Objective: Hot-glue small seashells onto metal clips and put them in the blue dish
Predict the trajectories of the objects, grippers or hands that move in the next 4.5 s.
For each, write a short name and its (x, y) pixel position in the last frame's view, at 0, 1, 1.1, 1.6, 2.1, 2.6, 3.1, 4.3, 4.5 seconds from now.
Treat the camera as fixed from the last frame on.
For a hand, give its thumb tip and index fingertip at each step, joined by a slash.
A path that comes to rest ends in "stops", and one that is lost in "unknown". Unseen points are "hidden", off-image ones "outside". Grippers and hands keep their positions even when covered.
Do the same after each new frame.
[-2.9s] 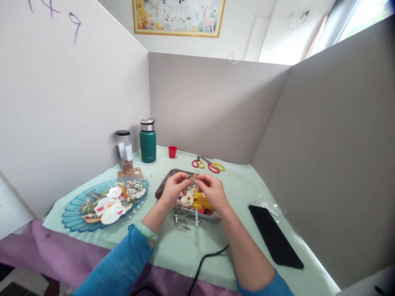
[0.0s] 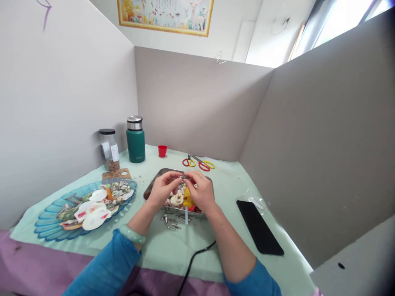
small metal clip with seashell: (183, 178) (182, 177) (178, 175) (178, 175) (174, 175) (175, 176) (180, 178) (187, 184) (187, 185)
yellow hot glue gun: (189, 200) (189, 200) (189, 200) (191, 200) (193, 191) (197, 176) stops
left hand: (182, 179)/(182, 177) (181, 177)/(179, 177) (179, 176)/(177, 176) (179, 176)/(176, 176) (176, 175)/(173, 175) (176, 176)/(173, 177) (180, 179)/(179, 178) (187, 188)/(186, 184) (187, 188)/(187, 185)
right hand: (187, 180)/(183, 175) (188, 179)/(185, 174) (191, 178)/(191, 176) (193, 204)/(193, 195) (191, 194)/(193, 194) (201, 172)/(194, 182) (196, 181)/(194, 177) (190, 184)/(192, 178) (189, 185)/(191, 178)

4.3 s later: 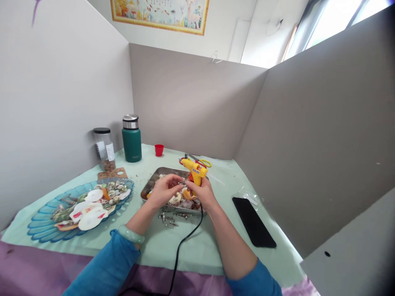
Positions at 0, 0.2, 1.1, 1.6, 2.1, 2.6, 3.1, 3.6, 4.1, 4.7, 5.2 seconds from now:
yellow hot glue gun: (196, 171) (195, 171) (199, 170) (201, 169) (200, 170) (196, 171) (194, 172) (194, 172) (194, 172) (211, 166) (208, 167)
blue scalloped dish: (82, 209) (82, 209) (82, 209) (82, 209) (82, 209) (82, 209) (82, 209) (82, 209) (81, 201) (148, 170) (173, 163)
left hand: (184, 186)/(183, 182) (184, 186)/(184, 183) (183, 187)/(180, 183) (179, 191)/(183, 188) (180, 196)/(183, 193) (182, 180)/(179, 179) (167, 186)/(167, 183) (101, 222)/(105, 211) (98, 216)/(100, 203) (144, 189)/(148, 183) (158, 176)/(157, 180)
right hand: (187, 182)/(189, 176) (186, 183)/(188, 177) (190, 178)/(192, 175) (192, 178)/(194, 175) (191, 179)/(193, 176) (187, 182)/(188, 177) (185, 182)/(188, 179) (185, 182)/(188, 178) (186, 182)/(187, 177) (198, 171)/(201, 169) (197, 174)/(198, 173)

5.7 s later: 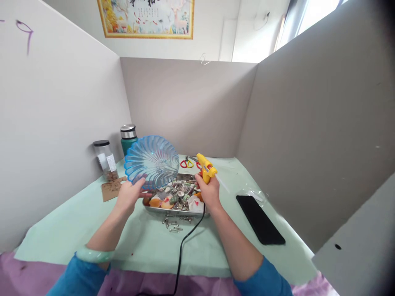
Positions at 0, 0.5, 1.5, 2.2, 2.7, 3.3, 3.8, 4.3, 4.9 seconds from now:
yellow hot glue gun: (207, 169) (220, 166) (245, 169) (233, 168) (215, 172) (193, 168) (196, 171) (194, 172) (194, 180)
blue scalloped dish: (152, 163) (181, 160) (224, 184) stops
metal tray of seashells: (177, 197) (177, 197) (177, 197) (179, 195) (164, 191) (168, 193) stops
left hand: (147, 179)/(147, 176) (173, 169)/(176, 170) unknown
right hand: (197, 175)/(199, 174) (208, 170)/(211, 168) (229, 170)/(232, 166) (221, 171)/(225, 170) (206, 177)/(209, 176) (183, 176)/(186, 172) (190, 178)/(192, 177) (189, 180)/(190, 178) (194, 186)/(195, 179)

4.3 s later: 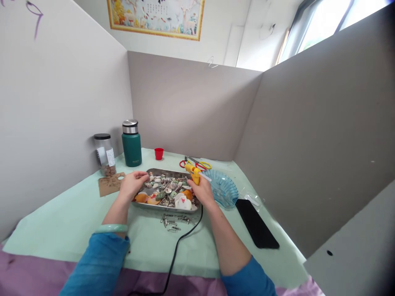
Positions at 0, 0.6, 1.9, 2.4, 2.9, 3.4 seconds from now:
yellow hot glue gun: (194, 173) (193, 180) (192, 189) (193, 189) (193, 189) hidden
right hand: (190, 180)/(190, 178) (194, 187)/(194, 179) (200, 177)/(200, 184) (198, 174)/(197, 180) (153, 150)/(155, 151) (123, 142)/(140, 131)

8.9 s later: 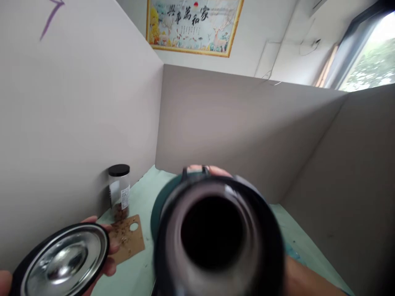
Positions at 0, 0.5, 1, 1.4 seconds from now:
teal thermos: hidden (152, 176) (145, 187) (147, 187)
steel and black thermos lid: hidden hidden (131, 152) (149, 160)

